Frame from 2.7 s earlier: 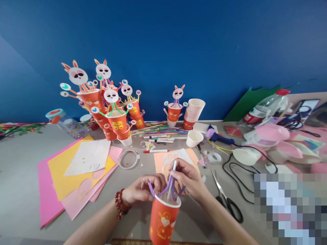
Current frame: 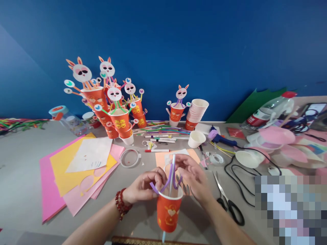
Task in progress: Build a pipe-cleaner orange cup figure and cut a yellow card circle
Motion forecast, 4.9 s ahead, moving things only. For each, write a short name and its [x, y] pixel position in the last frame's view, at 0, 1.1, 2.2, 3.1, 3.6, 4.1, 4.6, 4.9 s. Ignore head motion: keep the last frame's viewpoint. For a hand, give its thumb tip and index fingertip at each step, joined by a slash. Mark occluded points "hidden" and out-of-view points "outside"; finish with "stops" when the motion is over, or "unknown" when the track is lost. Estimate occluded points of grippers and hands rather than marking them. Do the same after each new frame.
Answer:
orange paper cup with purple stems: [169, 209] [163, 165] [170, 165] [168, 168] [166, 164] [169, 157] [164, 163] [163, 162]
left hand: [160, 198]/[157, 193] [157, 176]/[163, 177] [164, 174]/[171, 175] [159, 158]/[169, 153] [121, 147]/[122, 148] [70, 161]/[62, 159] [166, 176]/[159, 150] [162, 172]/[158, 154]
right hand: [177, 167]/[175, 160] [165, 179]/[168, 154] [171, 174]/[177, 151] [168, 176]/[170, 154] [169, 175]/[172, 152] [174, 163]/[178, 146] [171, 169]/[171, 150] [175, 166]/[173, 150]

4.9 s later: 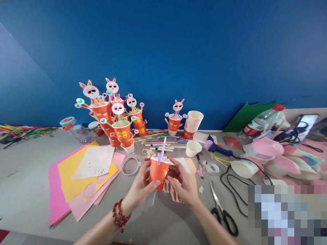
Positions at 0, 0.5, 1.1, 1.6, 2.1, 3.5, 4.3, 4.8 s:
orange paper cup with purple stems: [159, 172] [151, 171] [130, 165] stops
left hand: [159, 181]/[156, 163] [147, 174]/[151, 164] [130, 172]/[128, 156] [146, 183]/[149, 172] [164, 178]/[168, 179] [153, 173]/[152, 178] [171, 179]/[169, 189] [124, 163]/[127, 173]
right hand: [170, 175]/[169, 160] [179, 166]/[175, 172] [177, 167]/[173, 168] [168, 174]/[167, 180] [168, 174]/[167, 186] [180, 166]/[174, 169] [185, 167]/[180, 174] [186, 161]/[188, 156]

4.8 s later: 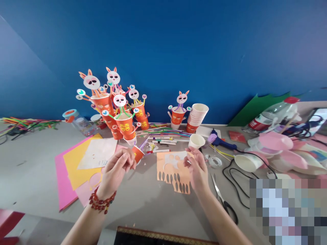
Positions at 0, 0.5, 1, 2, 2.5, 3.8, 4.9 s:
left hand: [127, 154]/[130, 164] [138, 159]/[140, 159] [160, 167]/[162, 167] [133, 180]/[139, 167] [156, 188]/[153, 166] [103, 225]/[109, 206] [113, 184]/[157, 181]
right hand: [189, 154]/[191, 149] [191, 156]/[188, 166] [167, 173]/[167, 167] [174, 167]/[178, 179] [165, 170]/[163, 171] [144, 200]/[145, 182] [159, 181]/[151, 181]

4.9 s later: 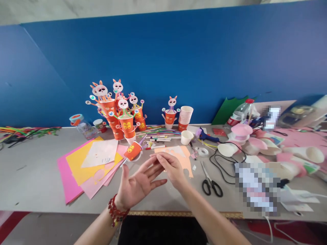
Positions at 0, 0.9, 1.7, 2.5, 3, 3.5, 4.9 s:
left hand: [123, 161]/[157, 156] [159, 159]/[164, 152] [162, 163]/[165, 168] [112, 172]/[113, 176] [112, 161]/[116, 153] [169, 167]/[173, 151] [156, 181]/[165, 168]
right hand: [158, 155]/[152, 158] [164, 154]/[166, 162] [161, 163]/[168, 170] [174, 153]/[170, 151] [172, 157]/[176, 165] [157, 179]/[154, 167] [198, 138]/[196, 141]

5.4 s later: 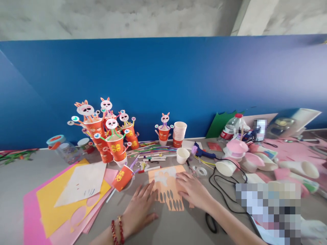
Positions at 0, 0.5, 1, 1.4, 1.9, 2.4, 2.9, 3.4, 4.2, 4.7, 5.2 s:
small white paper cup: [182, 156] [182, 156] [182, 156] [182, 156] [180, 158] [166, 178] [167, 180] stops
left hand: [156, 216]/[159, 191] [172, 201]/[170, 181] [154, 193]/[155, 188] [161, 202]/[166, 190] [156, 203]/[164, 193] [167, 189]/[164, 166] [168, 189]/[165, 168] [169, 188]/[165, 168] [168, 189]/[167, 168] [157, 188]/[168, 171] [165, 192]/[164, 168]
right hand: [181, 191]/[176, 183] [177, 193]/[172, 187] [176, 193]/[172, 187] [179, 194]/[173, 186] [184, 163]/[179, 162] [174, 187]/[168, 186] [181, 191]/[175, 181] [179, 191]/[173, 174] [176, 188]/[172, 171] [175, 189]/[169, 177] [175, 189]/[169, 177]

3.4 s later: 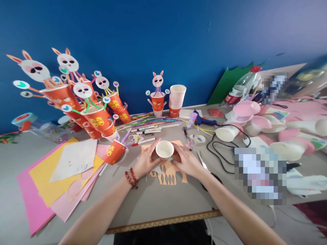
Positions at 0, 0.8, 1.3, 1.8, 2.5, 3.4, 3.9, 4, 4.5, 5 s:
small white paper cup: [165, 150] [165, 151] [164, 151] [163, 151] [164, 151] [165, 151] [167, 151] [171, 148] [174, 144] [173, 146]
white paper scrap: hidden hidden hidden hidden hidden hidden hidden hidden [142, 148] [135, 145]
left hand: [164, 158]/[160, 139] [163, 159]/[162, 139] [152, 158]/[162, 142] [160, 162]/[158, 139] [150, 166]/[156, 155] [156, 174]/[159, 160] [156, 175]/[157, 161] [155, 173]/[156, 163] [151, 165]/[149, 162] [146, 162]/[149, 159]
right hand: [175, 159]/[169, 144] [171, 158]/[167, 142] [170, 158]/[163, 148] [170, 159]/[163, 148] [168, 158]/[168, 140] [170, 158]/[169, 142] [172, 157]/[171, 141] [175, 154]/[177, 136] [177, 152]/[178, 135] [176, 154]/[180, 135]

